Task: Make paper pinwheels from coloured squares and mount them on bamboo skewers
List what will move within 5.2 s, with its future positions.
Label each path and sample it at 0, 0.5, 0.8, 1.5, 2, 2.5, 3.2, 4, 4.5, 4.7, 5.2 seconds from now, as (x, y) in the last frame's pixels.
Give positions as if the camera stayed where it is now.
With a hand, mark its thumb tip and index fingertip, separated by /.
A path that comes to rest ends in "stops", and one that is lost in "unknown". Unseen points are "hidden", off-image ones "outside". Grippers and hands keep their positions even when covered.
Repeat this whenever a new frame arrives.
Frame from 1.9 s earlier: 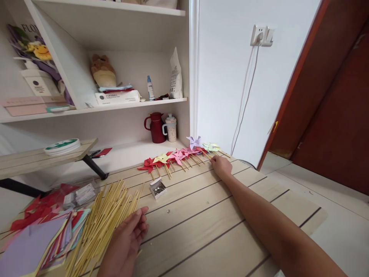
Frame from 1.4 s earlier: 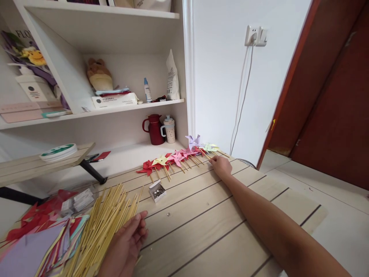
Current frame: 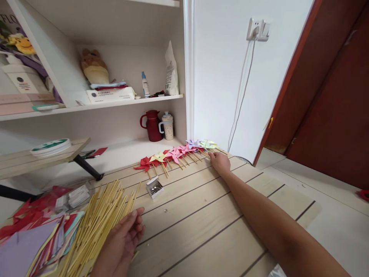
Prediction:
purple paper square: (25, 251) (25, 251) (25, 251) (25, 251) (25, 251) (25, 251) (20, 252) (2, 226) (159, 197) (166, 199) (164, 209)
left hand: (138, 215)/(141, 211) (132, 206)/(134, 204) (82, 205)/(89, 203) outside outside/(36, 250) outside/(32, 251) outside/(30, 251) outside/(11, 232) (152, 200)/(152, 194) (164, 200)/(162, 193) (138, 205)/(154, 193)

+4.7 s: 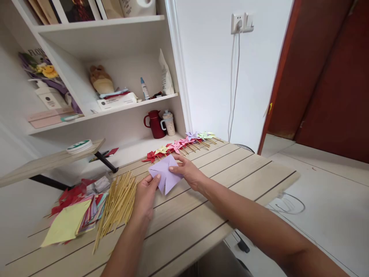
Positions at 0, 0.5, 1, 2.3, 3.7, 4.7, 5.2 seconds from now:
purple paper square: (166, 174) (164, 181) (154, 184) (161, 180) (151, 179) (140, 179) (140, 178)
left hand: (164, 174)/(164, 172) (146, 178)/(158, 173) (135, 180)/(153, 169) (159, 183)/(160, 184) (152, 179)/(152, 174) (143, 178)/(143, 173) (145, 179)/(145, 177)
right hand: (168, 168)/(170, 160) (164, 172)/(166, 168) (156, 172)/(159, 169) (163, 170)/(164, 165) (160, 171)/(161, 159) (151, 187)/(151, 183) (153, 181)/(157, 181)

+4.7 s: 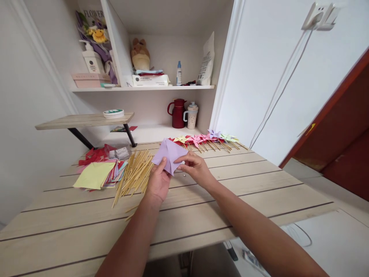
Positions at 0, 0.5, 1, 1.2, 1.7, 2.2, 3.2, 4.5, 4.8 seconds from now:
purple paper square: (170, 155) (170, 155) (173, 156) (174, 156) (175, 157) (170, 157) (177, 166) (183, 160) (183, 160)
left hand: (168, 157)/(167, 152) (170, 157)/(168, 156) (175, 159)/(173, 158) (177, 160)/(174, 159) (180, 163)/(176, 159) (175, 160)/(171, 160) (177, 166)/(179, 167) (184, 164)/(182, 163) (184, 165)/(181, 165)
right hand: (175, 167)/(175, 163) (178, 162)/(180, 163) (178, 161)/(183, 165) (177, 162)/(184, 166) (177, 163)/(184, 168) (179, 161)/(182, 158) (179, 165)/(180, 164) (184, 162)/(184, 159) (183, 161)/(183, 160)

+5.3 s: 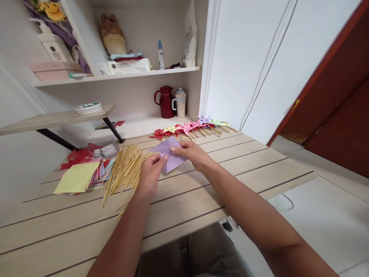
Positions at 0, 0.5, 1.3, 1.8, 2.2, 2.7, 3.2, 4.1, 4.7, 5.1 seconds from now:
purple paper square: (170, 153) (170, 152) (150, 152) (153, 150) (156, 147) (158, 147) (159, 146) (171, 153) (175, 142) (169, 148)
left hand: (170, 156)/(169, 156) (170, 155)/(169, 156) (149, 150)/(147, 150) (153, 151)/(153, 151) (159, 151)/(157, 154) (163, 152)/(162, 155) (161, 152)/(161, 155) (167, 157)/(168, 159) (160, 149)/(157, 146) (170, 153)/(168, 148)
right hand: (169, 148)/(171, 152) (169, 152)/(170, 152) (166, 159)/(160, 146) (160, 162)/(157, 163) (162, 154)/(164, 156) (164, 153)/(167, 155) (165, 151)/(170, 143) (168, 157)/(168, 150) (173, 143)/(175, 142) (166, 150)/(168, 148)

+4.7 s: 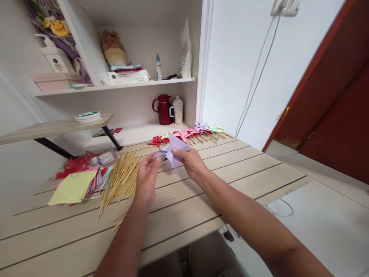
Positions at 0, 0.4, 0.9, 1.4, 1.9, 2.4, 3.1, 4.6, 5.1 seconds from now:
purple paper square: (173, 149) (167, 155) (167, 155) (152, 158) (149, 158) (153, 157) (157, 156) (164, 160) (170, 161)
left hand: (159, 157)/(155, 153) (168, 161)/(166, 156) (166, 160)/(164, 157) (151, 159)/(148, 159) (149, 160)/(145, 157) (154, 160)/(153, 160) (159, 160)/(157, 160) (162, 163)/(162, 164) (165, 164)/(166, 165)
right hand: (171, 151)/(173, 150) (164, 157)/(167, 156) (164, 158)/(166, 156) (168, 153)/(170, 150) (160, 169)/(156, 164) (159, 165)/(161, 166) (161, 162)/(167, 166) (167, 159)/(168, 141) (167, 163)/(168, 161)

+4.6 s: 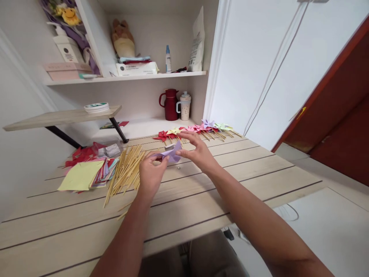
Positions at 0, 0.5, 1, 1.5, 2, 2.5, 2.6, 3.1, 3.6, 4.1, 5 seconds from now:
purple paper square: (171, 154) (176, 156) (179, 144) (174, 148) (170, 151) (165, 153) (160, 152) (153, 150) (160, 152) (164, 150) (167, 151)
left hand: (168, 156)/(168, 158) (172, 158)/(172, 159) (155, 148)/(153, 144) (176, 155)/(173, 150) (172, 154)/(169, 152) (168, 154)/(164, 154) (162, 153)/(158, 153) (152, 153)/(149, 150) (162, 153)/(160, 152) (167, 153)/(163, 152) (169, 154)/(165, 153)
right hand: (174, 152)/(176, 135) (173, 157)/(175, 155) (178, 145)/(183, 147) (174, 148)/(177, 150) (170, 152)/(174, 153) (171, 150)/(173, 152) (174, 146)/(174, 147) (169, 158)/(163, 152) (166, 157)/(166, 158) (167, 155)/(171, 158) (168, 155)/(172, 158)

